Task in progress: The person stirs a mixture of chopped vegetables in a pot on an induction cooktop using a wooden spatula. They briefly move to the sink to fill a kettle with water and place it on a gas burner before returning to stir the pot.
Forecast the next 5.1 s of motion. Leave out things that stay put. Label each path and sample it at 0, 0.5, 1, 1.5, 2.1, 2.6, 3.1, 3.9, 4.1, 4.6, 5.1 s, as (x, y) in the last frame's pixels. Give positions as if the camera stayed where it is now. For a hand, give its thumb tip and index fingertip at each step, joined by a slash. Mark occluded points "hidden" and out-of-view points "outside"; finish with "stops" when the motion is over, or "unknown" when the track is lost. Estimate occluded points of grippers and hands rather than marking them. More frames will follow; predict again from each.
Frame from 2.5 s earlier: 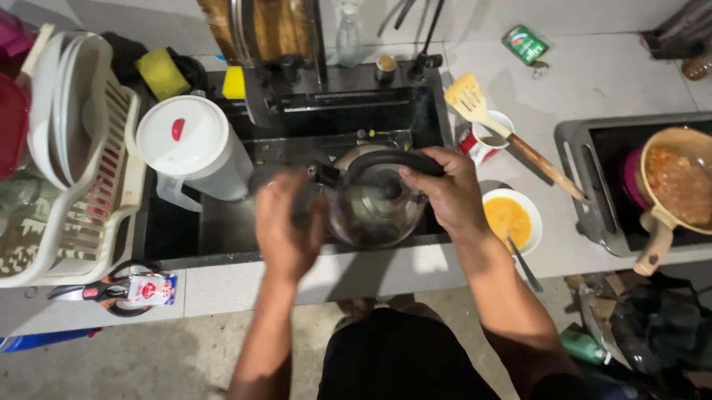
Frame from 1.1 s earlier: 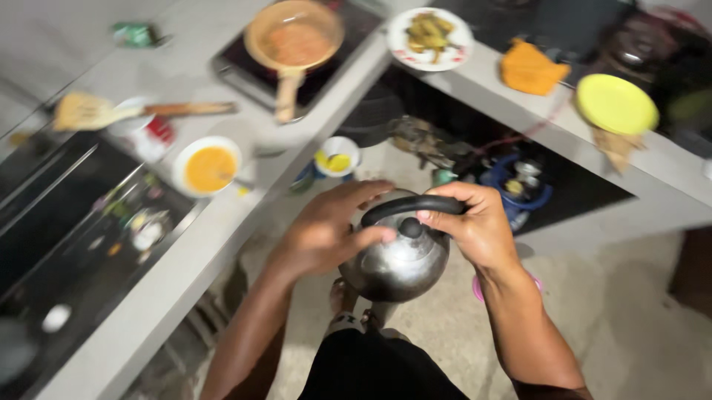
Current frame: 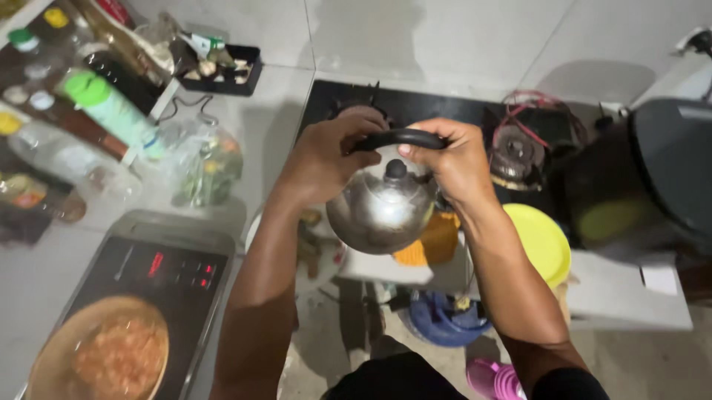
steel kettle with black handle: (383, 200) (365, 48) (359, 24) (359, 29) (364, 49) (358, 52) (358, 52) (358, 52) (358, 52) (358, 52) (364, 49)
left hand: (377, 156)/(377, 131) (359, 17)/(361, 1) outside outside (337, 61)/(329, 43) (340, 120)/(331, 103) (355, 169)/(348, 154) (366, 174)/(358, 159) (365, 173)/(357, 158) (336, 140)/(329, 127) (345, 46)/(337, 29)
right hand: (401, 148)/(405, 132) (378, 23)/(379, 11) (375, 2)/outside (374, 8)/outside (380, 7)/outside (398, 154)/(409, 152) (409, 154)/(409, 149) (414, 158)/(412, 152) (410, 156)/(412, 148) (411, 91)/(418, 91) (387, 32)/(403, 8)

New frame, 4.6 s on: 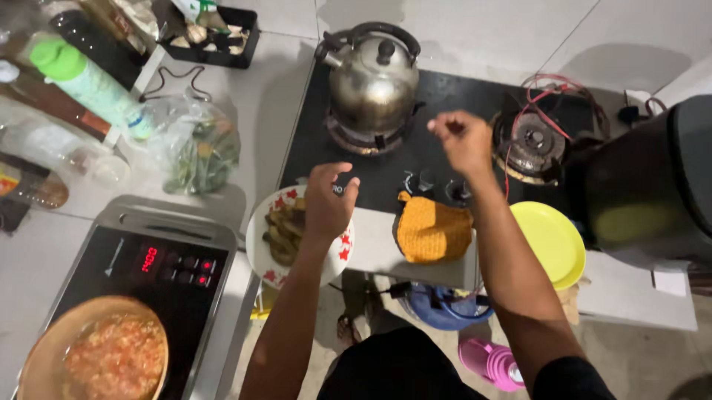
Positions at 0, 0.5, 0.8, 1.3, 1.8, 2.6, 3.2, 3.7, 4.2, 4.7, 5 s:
black gas stove knob: (422, 182) (422, 182) (422, 182) (422, 182) (430, 185) (434, 181) (437, 178) (446, 208) (461, 261) hidden hidden
left hand: (355, 181)/(347, 167) (360, 78)/(352, 59) (360, 81)/(356, 61) (379, 132)/(372, 113) (403, 188)/(396, 175) (410, 190)/(404, 178) (406, 191)/(400, 179) (373, 211)/(366, 195) (257, 335)/(245, 324) outside outside
right hand: (432, 122)/(438, 121) (403, 58)/(419, 31) (402, 57)/(421, 28) (434, 151)/(430, 139) (432, 188)/(429, 168) (430, 189)/(434, 168) (433, 188)/(440, 169) (377, 202)/(375, 180) (271, 321)/(268, 303) outside outside

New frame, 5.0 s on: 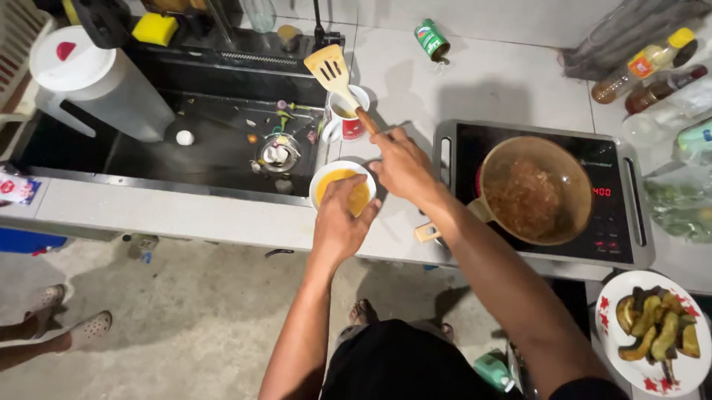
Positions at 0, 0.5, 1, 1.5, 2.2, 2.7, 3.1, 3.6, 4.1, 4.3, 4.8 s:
slotted spatula with wooden handle: (358, 109) (323, 95) (533, 124) (569, 146) (513, 134) (514, 121) (496, 117) (478, 98) (507, 87) (517, 121) (472, 123)
tan saucepan of chopped vegetables: (535, 191) (535, 191) (456, 150) (450, 142) stops
left hand: (373, 201)/(361, 175) (369, 200)/(349, 171) (412, 205)/(401, 177) (411, 206)/(406, 182) (407, 204)/(402, 177) (401, 203)/(398, 176) (403, 204)/(399, 177) (403, 205)/(399, 177) (419, 205)/(399, 177) (415, 201)/(399, 180) (411, 199)/(397, 176)
right hand: (373, 166)/(370, 137) (365, 147)/(350, 124) (580, 153)/(583, 127) (612, 150)/(578, 148) (558, 146)/(541, 131) (558, 122)/(526, 121) (544, 120)/(508, 116) (501, 114)/(510, 104) (536, 58)/(551, 60) (538, 98)/(557, 89) (493, 90)/(507, 90)

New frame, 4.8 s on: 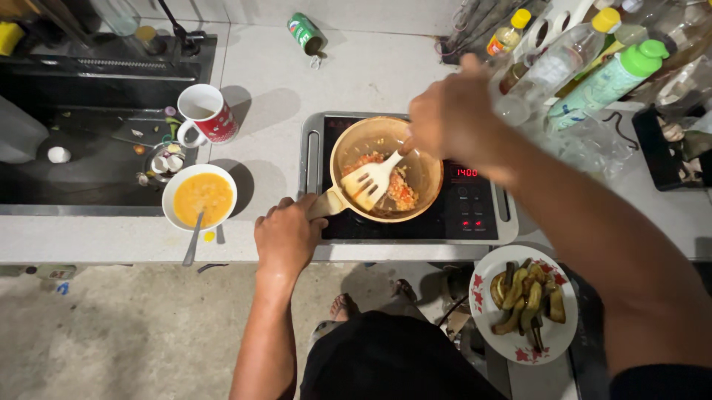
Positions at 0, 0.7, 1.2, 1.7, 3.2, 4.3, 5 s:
slotted spatula with wooden handle: (397, 157) (418, 157) (450, 158) (485, 194) (422, 172) (445, 186) (421, 175)
right hand: (418, 128)/(434, 129) (452, 162)/(450, 145) (495, 170)/(485, 160) (518, 204)/(514, 193) (445, 186)/(428, 173) (472, 197)/(463, 178) (446, 179)/(438, 166)

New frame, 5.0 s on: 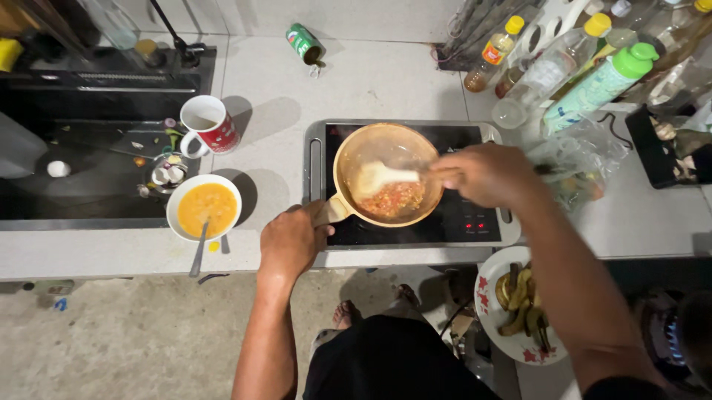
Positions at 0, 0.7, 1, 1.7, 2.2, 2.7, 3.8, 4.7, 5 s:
slotted spatula with wooden handle: (421, 177) (412, 150) (404, 151) (426, 137) (468, 176) (447, 192) (460, 185) (456, 182) (438, 196)
right hand: (446, 180)/(437, 167) (440, 147)/(419, 153) (430, 149)/(430, 149) (450, 138)/(455, 143) (496, 173)/(486, 169) (477, 204)/(468, 193) (491, 194)/(476, 186) (486, 192)/(479, 179) (467, 203)/(457, 190)

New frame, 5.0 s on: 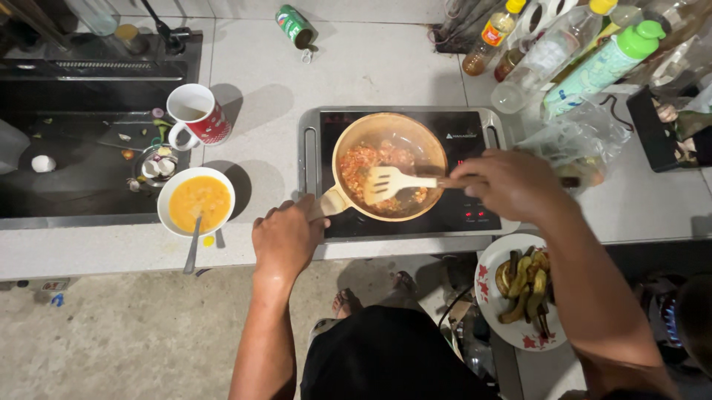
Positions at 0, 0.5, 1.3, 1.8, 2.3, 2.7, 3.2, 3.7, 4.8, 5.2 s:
slotted spatula with wooden handle: (437, 182) (418, 170) (426, 152) (410, 152) (420, 151) (418, 140) (467, 174) (456, 175) (448, 141) (440, 110)
left hand: (326, 222)/(311, 202) (327, 222)/(311, 206) (327, 222)/(312, 200) (328, 221)/(314, 203) (329, 222)/(314, 208) (328, 224)/(313, 210) (329, 225)/(313, 207) (328, 226)/(313, 205) (328, 225)/(306, 220) (326, 224)/(309, 216)
right hand: (467, 190)/(457, 176) (443, 175)/(432, 168) (455, 159)/(445, 153) (434, 161)/(422, 149) (451, 149)/(441, 145) (451, 141)/(438, 141) (493, 194)/(476, 181) (488, 194)/(480, 176) (477, 156)/(474, 155) (455, 103)/(463, 104)

